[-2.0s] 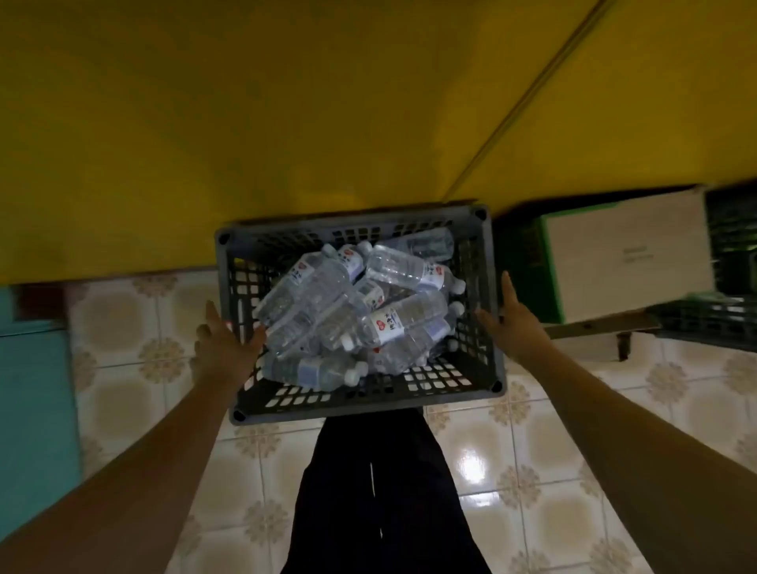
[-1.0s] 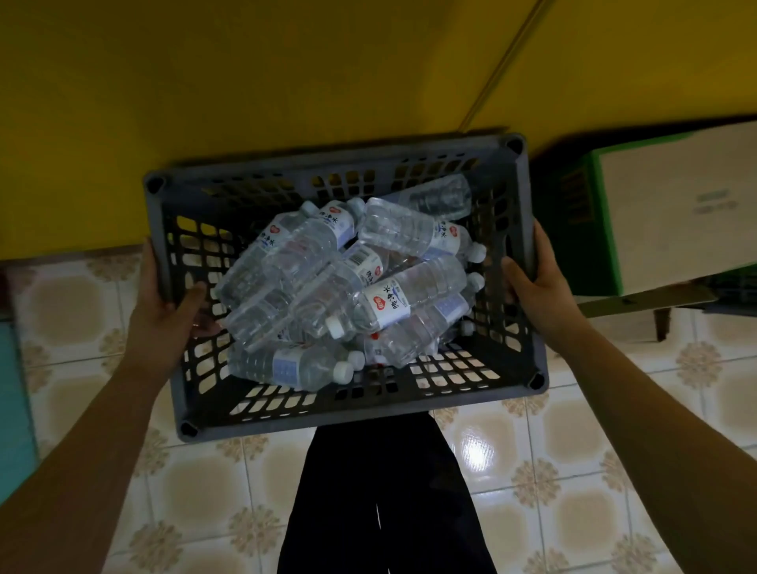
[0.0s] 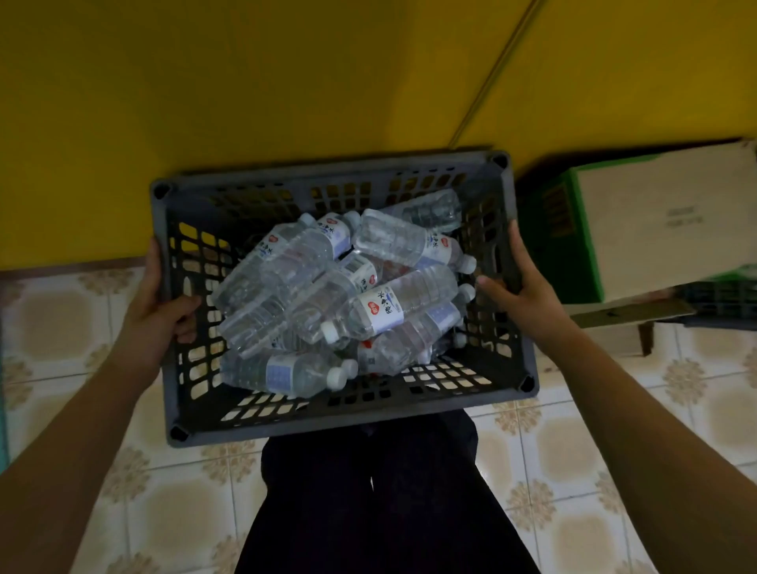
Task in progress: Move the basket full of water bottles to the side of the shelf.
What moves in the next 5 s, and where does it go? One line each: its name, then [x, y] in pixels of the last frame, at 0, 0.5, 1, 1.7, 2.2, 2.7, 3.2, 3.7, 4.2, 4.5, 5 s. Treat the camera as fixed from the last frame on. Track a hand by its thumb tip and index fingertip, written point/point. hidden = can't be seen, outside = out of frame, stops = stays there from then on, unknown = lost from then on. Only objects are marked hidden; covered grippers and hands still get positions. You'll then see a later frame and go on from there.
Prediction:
dark gray plastic basket: [343, 298] [377, 452] hidden hidden hidden hidden hidden hidden hidden hidden hidden
left hand: [191, 302]/[165, 235] [56, 436]/outside unknown
right hand: [477, 278]/[512, 219] [638, 415]/[747, 282] unknown

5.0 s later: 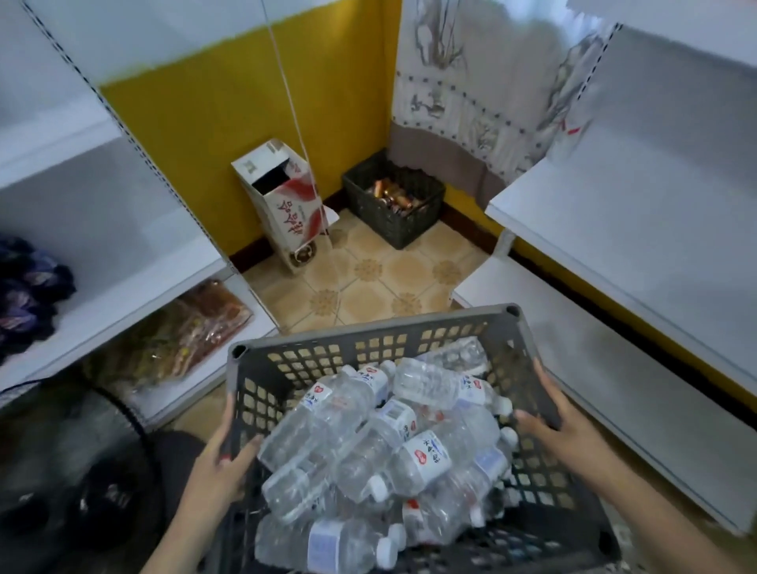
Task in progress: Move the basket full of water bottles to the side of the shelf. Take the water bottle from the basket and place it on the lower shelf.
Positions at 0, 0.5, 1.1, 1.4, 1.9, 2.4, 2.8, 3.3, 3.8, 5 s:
dark gray plastic basket: [402, 447] [378, 285] [375, 268] [387, 293] [399, 314] [401, 315] [403, 315] [413, 329] stops
clear water bottle: [438, 450] [438, 450] [438, 450] [438, 450] [438, 450] [438, 450] [438, 450] [438, 450] [438, 450] [460, 274]
left hand: [265, 430]/[233, 385] [278, 283]/[253, 245] [308, 272]/[285, 256] [338, 304]/[317, 294] [358, 339]/[343, 328] [364, 337]/[348, 325] [361, 342]/[348, 329] [386, 332]/[375, 326] [410, 329]/[404, 325] [459, 263]/[455, 262]
right hand: [512, 412]/[535, 355] [460, 243]/[475, 208] [420, 227]/[422, 208] [420, 257]/[418, 240] [434, 290]/[432, 275] [435, 286]/[432, 271] [440, 284]/[433, 271] [438, 286]/[430, 274] [437, 307]/[422, 298] [465, 282]/[462, 283]

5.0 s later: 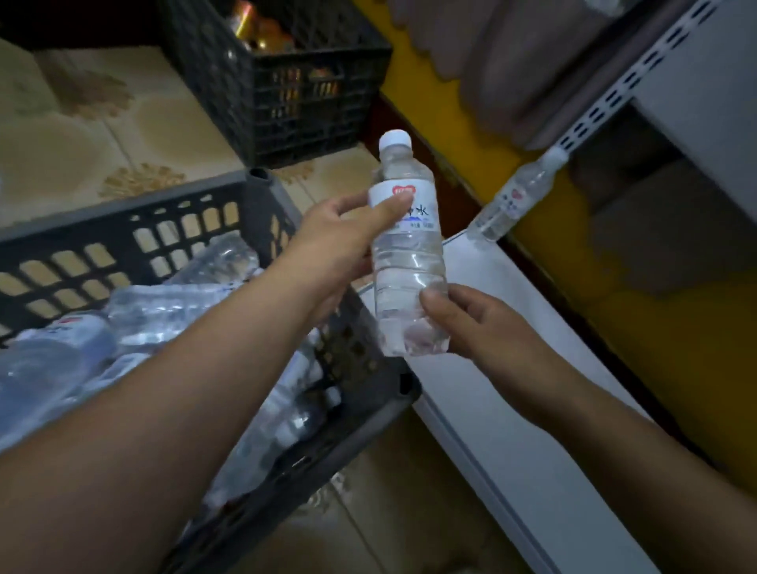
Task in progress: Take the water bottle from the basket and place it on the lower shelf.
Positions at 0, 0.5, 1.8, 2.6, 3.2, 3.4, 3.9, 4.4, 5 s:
clear water bottle: [407, 249] [506, 289] [541, 229] [550, 228] stops
left hand: [411, 198]/[390, 200] [546, 272]/[514, 241] [515, 286]/[511, 252] outside outside/[20, 545] outside outside unknown
right hand: [423, 295]/[402, 291] [552, 218]/[531, 226] [564, 192]/[576, 194] [94, 290]/[179, 206] outside/[113, 533] outside/[80, 548] unknown

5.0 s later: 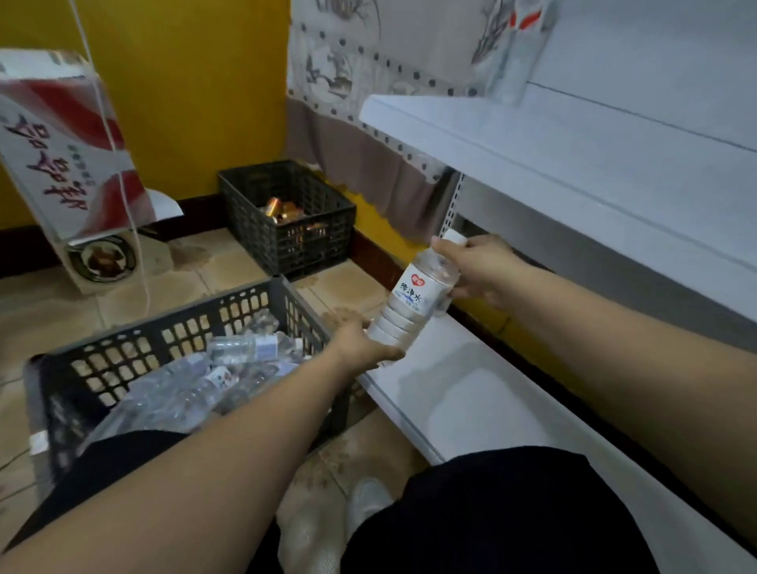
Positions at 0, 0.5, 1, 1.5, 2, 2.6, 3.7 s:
clear water bottle: [414, 296] [458, 299] [467, 294] [465, 294] stops
left hand: [406, 354]/[382, 329] [446, 336]/[442, 334] [456, 339]/[447, 319] [455, 330]/[449, 309] [436, 334]/[431, 321] [280, 304]/[279, 300] [202, 385]/[187, 404]
right hand: [429, 240]/[437, 255] [457, 265]/[469, 274] [465, 269]/[474, 274] [462, 273]/[469, 273] [463, 264]/[485, 267] [283, 224]/[307, 216] [235, 361]/[241, 376]

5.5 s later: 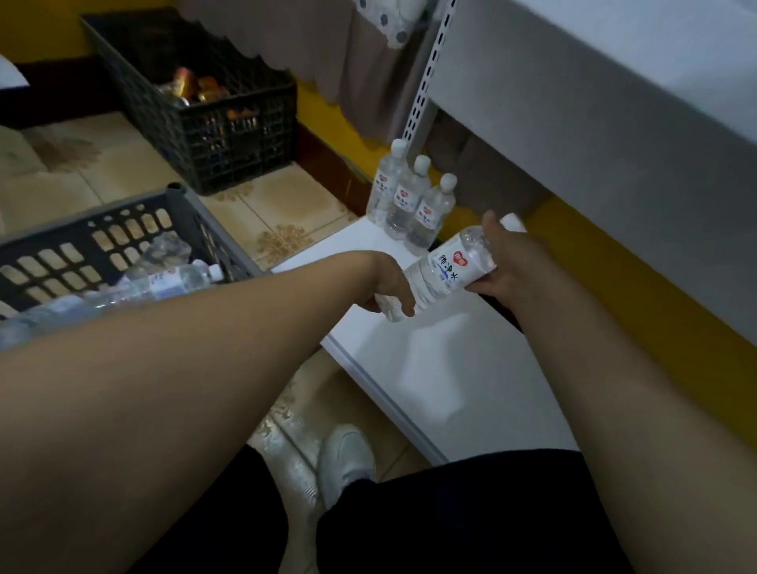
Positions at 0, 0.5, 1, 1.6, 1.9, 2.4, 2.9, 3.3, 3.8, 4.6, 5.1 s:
clear water bottle: [450, 267] [455, 249] [459, 236] [455, 233] stops
clear water bottle: [199, 340] [199, 340] [199, 340] [199, 340] [199, 340] [199, 340] [199, 340] [199, 340] [198, 338] [154, 274] [222, 227]

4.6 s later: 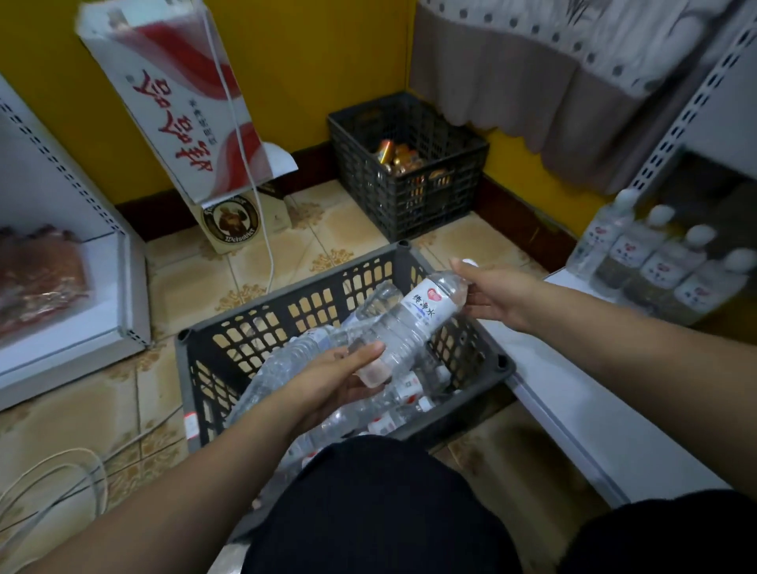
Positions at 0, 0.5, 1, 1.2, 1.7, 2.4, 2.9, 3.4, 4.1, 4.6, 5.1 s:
clear water bottle: [414, 323] [526, 296] [753, 340] outside outside outside outside [751, 316] outside hidden hidden
left hand: [384, 348]/[388, 358] [504, 312]/[466, 327] [750, 349]/[681, 354] outside/[733, 399] outside/[746, 404] [715, 354]/[702, 347] [720, 371]/[719, 355] [733, 372]/[726, 346] [594, 315]/[584, 325] [334, 335]/[326, 325] [357, 354]/[344, 332]
right hand: [448, 261]/[446, 278] [569, 267]/[573, 263] outside outside outside outside outside [754, 284]/outside [610, 219]/[619, 208] [425, 310]/[435, 311] [407, 313]/[408, 322]

